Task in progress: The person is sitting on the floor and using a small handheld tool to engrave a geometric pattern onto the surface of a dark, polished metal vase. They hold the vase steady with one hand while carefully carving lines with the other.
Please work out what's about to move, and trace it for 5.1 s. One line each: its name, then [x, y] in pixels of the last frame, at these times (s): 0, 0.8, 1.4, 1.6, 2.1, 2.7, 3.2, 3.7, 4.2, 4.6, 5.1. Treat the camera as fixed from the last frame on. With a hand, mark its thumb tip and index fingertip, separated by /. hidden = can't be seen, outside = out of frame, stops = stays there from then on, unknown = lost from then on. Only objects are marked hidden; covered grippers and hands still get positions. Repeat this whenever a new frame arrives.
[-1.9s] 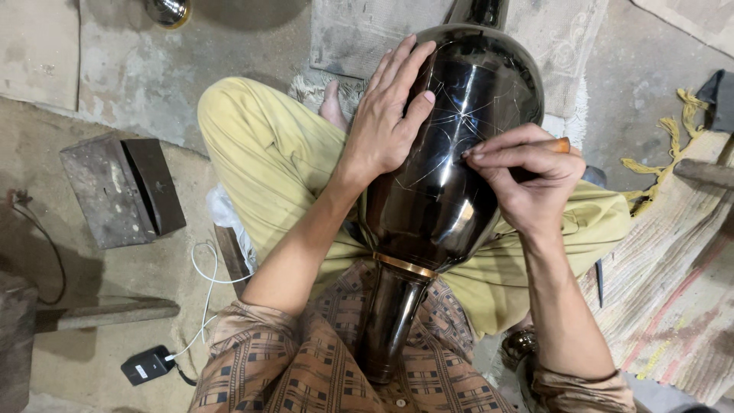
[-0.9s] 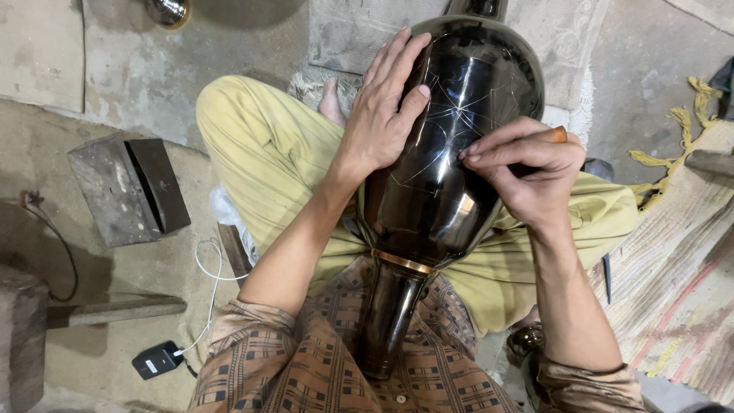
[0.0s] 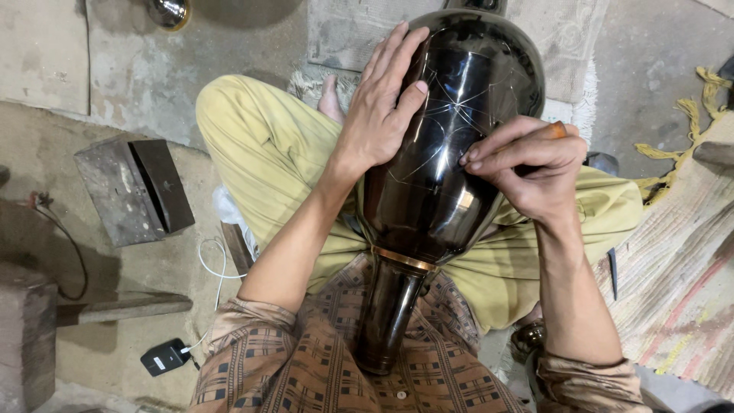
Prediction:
orange-handled engraving tool: [517, 145] [519, 150] [519, 154] [517, 153] [519, 156] [520, 163] [522, 166] [523, 168] [569, 150] [567, 159] [580, 145]
left hand: [420, 87]/[419, 32] [420, 85]/[420, 30] [419, 85]/[419, 30] [417, 83]/[416, 28] [419, 83]/[418, 27] [418, 86]/[417, 32] [419, 84]/[417, 31] [420, 84]/[418, 31] [422, 85]/[411, 24] [408, 73]/[388, 37] [386, 87]/[368, 49]
right hand: [476, 158]/[477, 161] [484, 164]/[483, 171] [480, 169]/[483, 177] [477, 167]/[480, 171] [484, 171]/[483, 177] [489, 180]/[491, 184] [489, 182]/[490, 188] [487, 189]/[493, 193] [551, 150]/[558, 147] [549, 123]/[539, 119] [547, 146]/[569, 112]

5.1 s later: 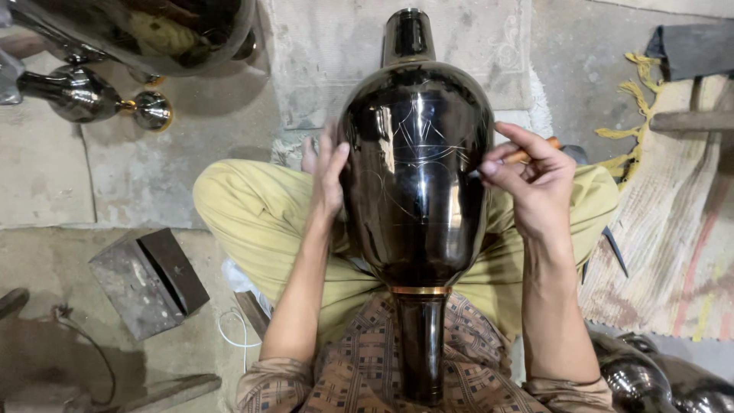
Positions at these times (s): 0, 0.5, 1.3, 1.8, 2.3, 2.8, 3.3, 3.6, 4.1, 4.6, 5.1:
orange-handled engraving tool: [516, 157] [507, 147] [505, 146] [509, 154] [512, 165] [513, 175] [513, 187] [512, 189] [510, 200] [508, 208] [506, 212]
left hand: [347, 147]/[327, 119] [391, 125]/[375, 79] stops
right hand: [490, 164]/[498, 133] [467, 164]/[472, 147] [467, 161]/[471, 159] [471, 167]/[475, 165] [472, 173]/[478, 170] [472, 180]/[478, 177] [473, 185]/[479, 182] [473, 185]/[479, 184] [471, 193]/[478, 194] [469, 200]/[476, 203] [467, 202]/[474, 205]

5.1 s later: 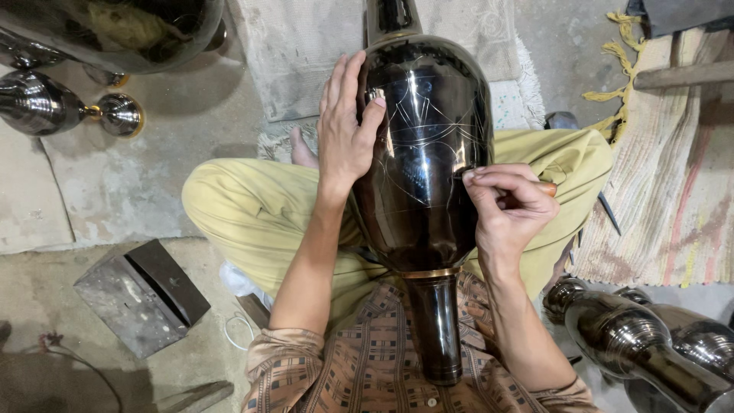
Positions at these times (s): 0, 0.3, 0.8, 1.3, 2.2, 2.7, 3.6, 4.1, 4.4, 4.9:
orange-handled engraving tool: [510, 181] [508, 184] [506, 189] [501, 193] [492, 204] [483, 208] [478, 214] [562, 175] [537, 172] [516, 142]
left hand: [381, 101]/[356, 53] [381, 99]/[355, 53] [380, 99]/[353, 54] [376, 99]/[351, 52] [374, 96]/[348, 50] [372, 96]/[346, 48] [372, 95]/[348, 46] [335, 92]/[333, 56] [326, 95]/[328, 69] [322, 103]/[345, 91]
right hand: [469, 176]/[477, 178] [467, 177]/[475, 181] [463, 181]/[471, 185] [460, 182]/[466, 185] [450, 191]/[453, 196] [441, 196]/[444, 201] [437, 204]/[437, 209] [539, 162]/[537, 156] [533, 148]/[509, 152] [496, 130]/[494, 122]

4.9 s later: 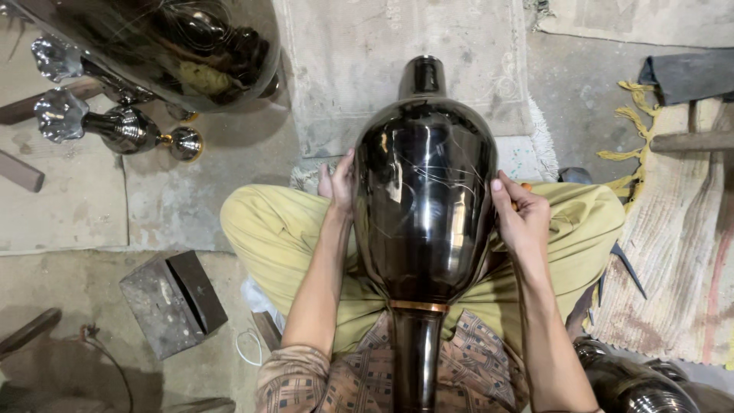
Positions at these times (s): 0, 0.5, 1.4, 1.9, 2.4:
orange-handled engraving tool: [517, 196] [516, 191] [475, 179] [473, 182] [468, 183]
left hand: [350, 149]/[371, 140] [381, 132]/[381, 101] [394, 128]/[388, 98] stops
right hand: [499, 184]/[498, 178] [486, 190]/[496, 167] [440, 176]/[443, 167] [439, 177]/[439, 170] [433, 181]/[432, 174]

